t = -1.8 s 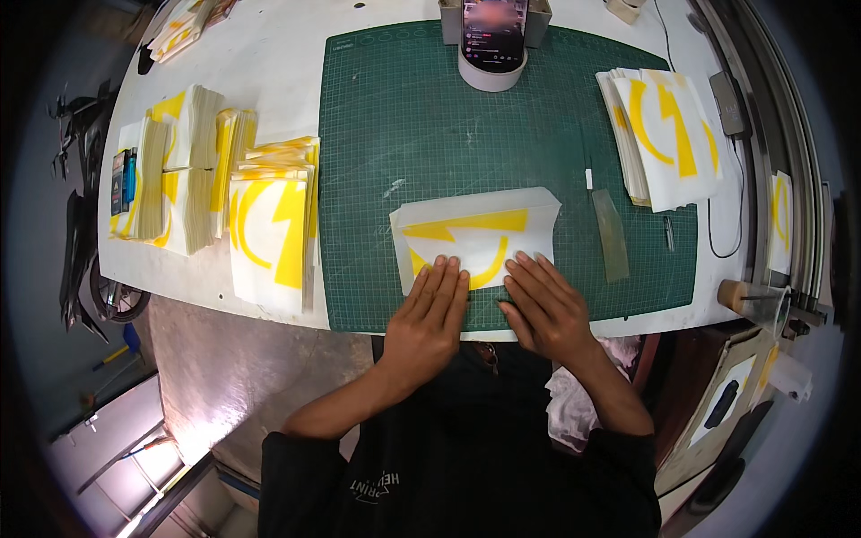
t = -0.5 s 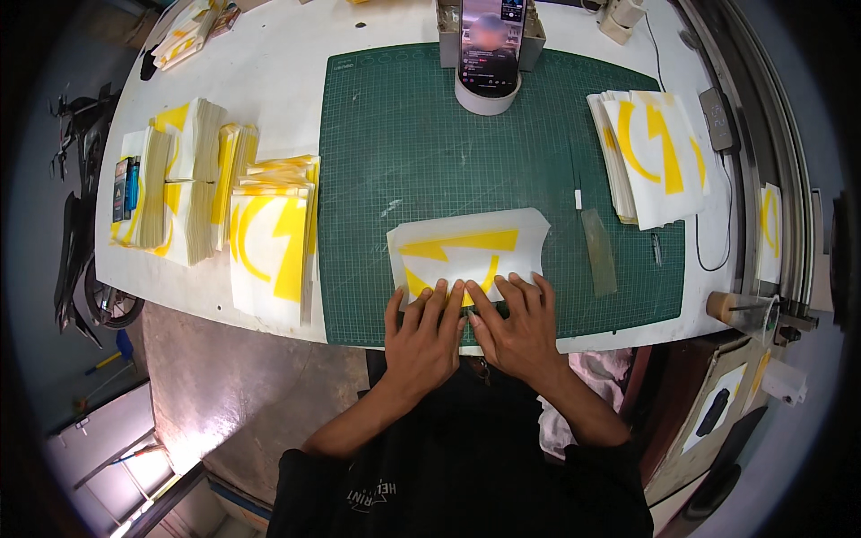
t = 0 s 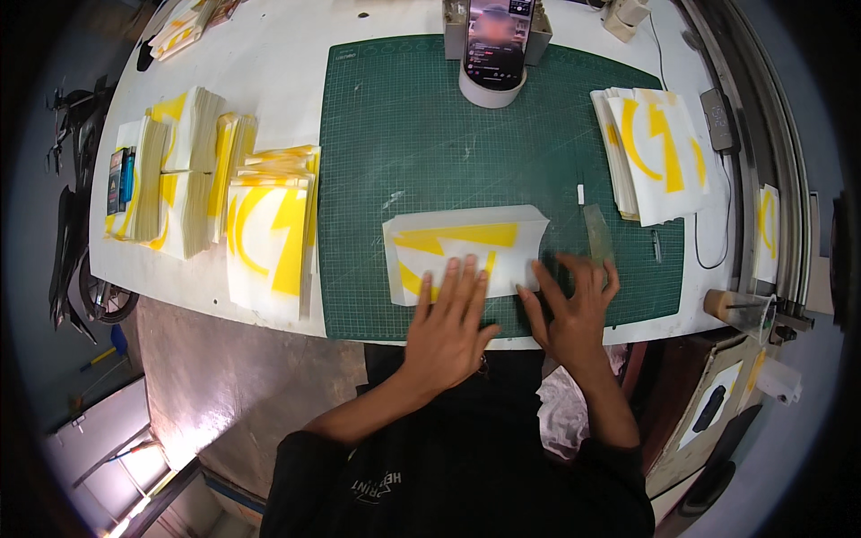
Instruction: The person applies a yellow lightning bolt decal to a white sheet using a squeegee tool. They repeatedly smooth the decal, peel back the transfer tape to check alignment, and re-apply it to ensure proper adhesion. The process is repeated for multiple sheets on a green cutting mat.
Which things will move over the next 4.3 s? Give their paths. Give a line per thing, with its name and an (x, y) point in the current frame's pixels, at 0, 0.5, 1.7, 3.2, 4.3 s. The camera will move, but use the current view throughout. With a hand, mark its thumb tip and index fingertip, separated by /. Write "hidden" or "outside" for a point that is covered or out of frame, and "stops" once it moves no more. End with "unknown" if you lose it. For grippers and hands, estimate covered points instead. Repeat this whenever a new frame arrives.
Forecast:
white paper bag with yellow lightning logo: (465, 253) (462, 264) (478, 260) (489, 264) (477, 236)
translucent plastic squeegee: (599, 242) (599, 242) (599, 244) (551, 205) (491, 306)
left hand: (493, 326)/(478, 273) (485, 334)/(487, 286) (440, 299)/(428, 247) (471, 312)/(457, 258) (474, 292)/(493, 238)
right hand: (529, 294)/(539, 261) (475, 230)/(479, 226) (601, 265)/(625, 251) (546, 230)/(554, 201) (491, 317)/(479, 293)

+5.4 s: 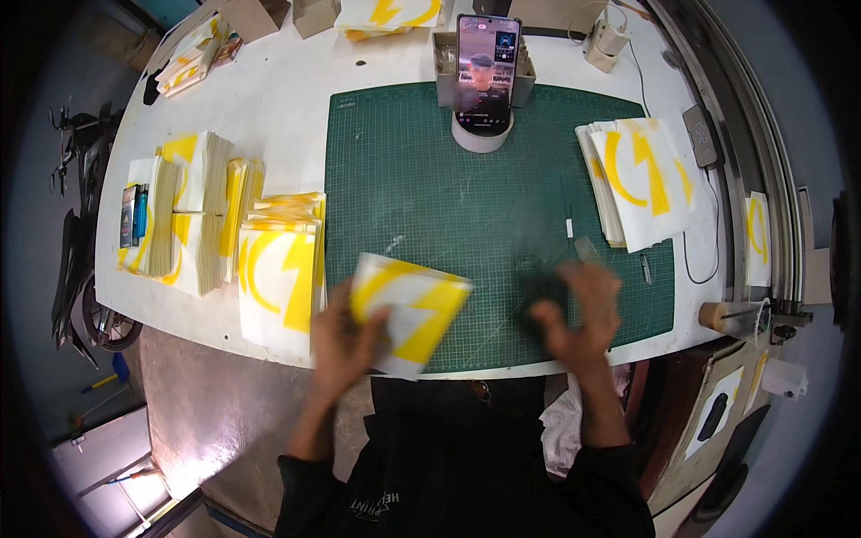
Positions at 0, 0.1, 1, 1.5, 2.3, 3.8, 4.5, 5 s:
white paper bag with yellow lightning logo: (406, 312) (324, 304) (301, 298) stops
white paper bag with yellow lightning logo: (643, 180) (643, 180) (475, 298) (442, 318) (481, 316) (483, 307) (480, 283) (471, 257)
left hand: (384, 310)/(367, 278) (305, 295)/(286, 269) (411, 282)/(433, 270) (400, 356)/(391, 324) (401, 313)/(393, 294) (429, 277)/(451, 284) (415, 250)/(441, 262) (431, 290)/(396, 242)
right hand: (539, 294)/(566, 264) (606, 238)/(639, 221) (555, 331)/(575, 280) (502, 320)/(522, 271) (555, 334)/(560, 327) (557, 303)/(532, 254) (537, 297)/(565, 241) (515, 289)/(558, 231)

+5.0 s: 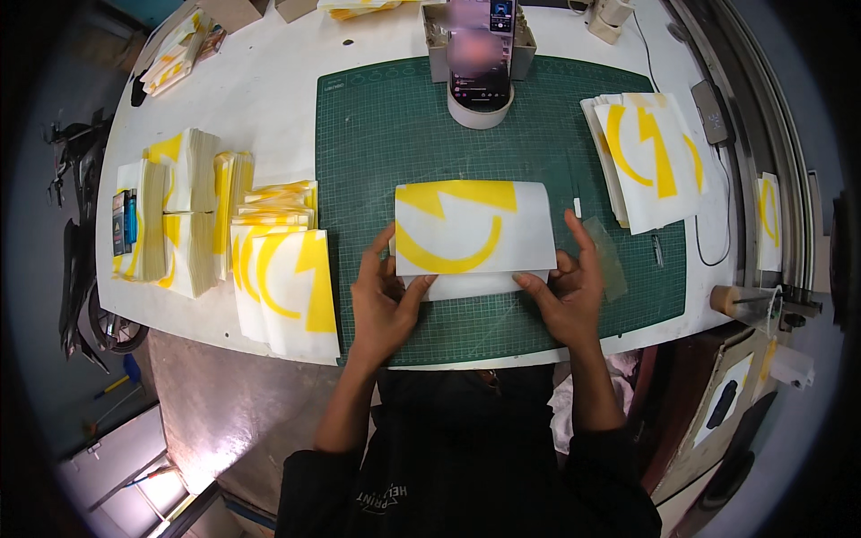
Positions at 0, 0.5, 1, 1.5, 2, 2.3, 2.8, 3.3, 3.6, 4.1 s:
left hand: (431, 276)/(393, 226) (442, 299)/(459, 273) (440, 305)/(458, 279) (451, 293)/(458, 263) (450, 290)/(458, 268) (452, 295)/(461, 277) (457, 324)/(456, 296) (446, 329)/(435, 279) (445, 326)/(433, 281) (425, 340)/(404, 303)
right hand: (520, 273)/(564, 210) (514, 261)/(551, 203) (511, 301)/(510, 277) (518, 296)/(528, 255) (513, 294)/(520, 260) (509, 298)/(510, 274) (504, 323)/(511, 301) (460, 336)/(472, 301) (524, 329)/(550, 296) (463, 339)/(480, 303)

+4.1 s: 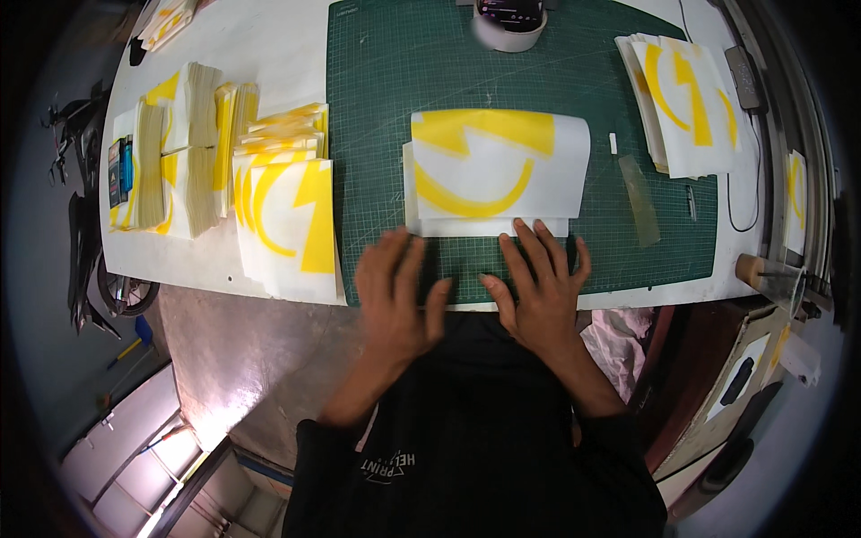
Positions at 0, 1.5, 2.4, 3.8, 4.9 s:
white paper bag with yellow lightning logo: (496, 172) (496, 163) (489, 186) (491, 192) (483, 201)
left hand: (445, 280)/(422, 236) (466, 236)/(454, 107) (458, 237)/(471, 206) (444, 260)/(422, 210) (490, 240)/(448, 159)
right hand: (486, 280)/(505, 241) (495, 240)/(493, 118) (530, 237)/(523, 213) (558, 250)/(566, 219) (488, 184)/(509, 149)

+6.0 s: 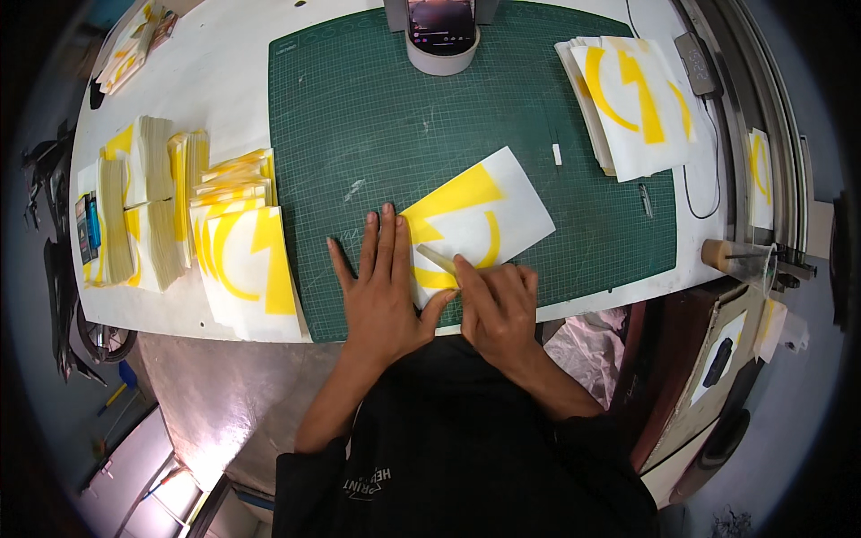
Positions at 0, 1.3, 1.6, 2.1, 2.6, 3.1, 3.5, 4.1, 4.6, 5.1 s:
white paper bag with yellow lightning logo: (471, 222) (484, 236) (463, 214) (466, 206) (467, 208) (461, 210) (432, 203) (427, 209) stops
translucent plastic squeegee: (448, 265) (480, 311) (475, 332) (479, 280) (577, 205) (583, 214) stops
left hand: (453, 289)/(395, 220) (472, 225)/(484, 185) (464, 247)/(460, 188) (469, 271)/(470, 196) (468, 284)/(470, 195) (449, 286)/(466, 200) (430, 264)/(422, 197) (480, 257)/(498, 210) (479, 252)/(495, 209) (479, 246)/(497, 205)
right hand: (482, 290)/(472, 261) (495, 329)/(484, 307) (502, 341)/(495, 332) (474, 285)/(467, 264) (584, 223)/(599, 201) (490, 311)/(501, 279) (487, 281)/(498, 242) (480, 290)/(495, 260) stops

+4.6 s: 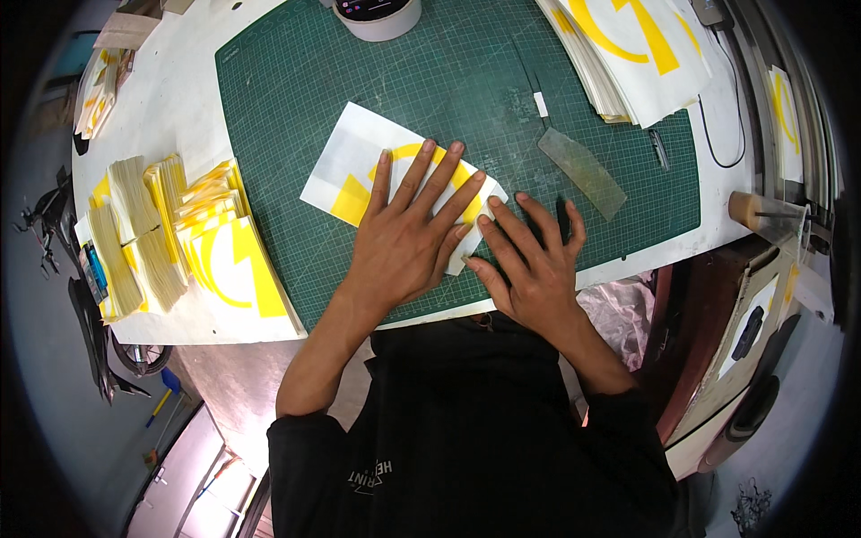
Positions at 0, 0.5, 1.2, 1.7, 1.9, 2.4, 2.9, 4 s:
left hand: (467, 226)/(481, 176) (467, 221)/(482, 171) (471, 225)/(483, 172) (423, 173)/(405, 112) (425, 174)/(405, 110) (423, 157)/(403, 103) (448, 174)/(401, 103) (452, 172)/(401, 104)
right hand: (471, 266)/(483, 226) (470, 265)/(485, 226) (478, 241)/(490, 199) (484, 238)/(494, 199) (487, 223)/(493, 201) (473, 194)/(489, 198) (474, 186)/(498, 189) (460, 300)/(449, 271)

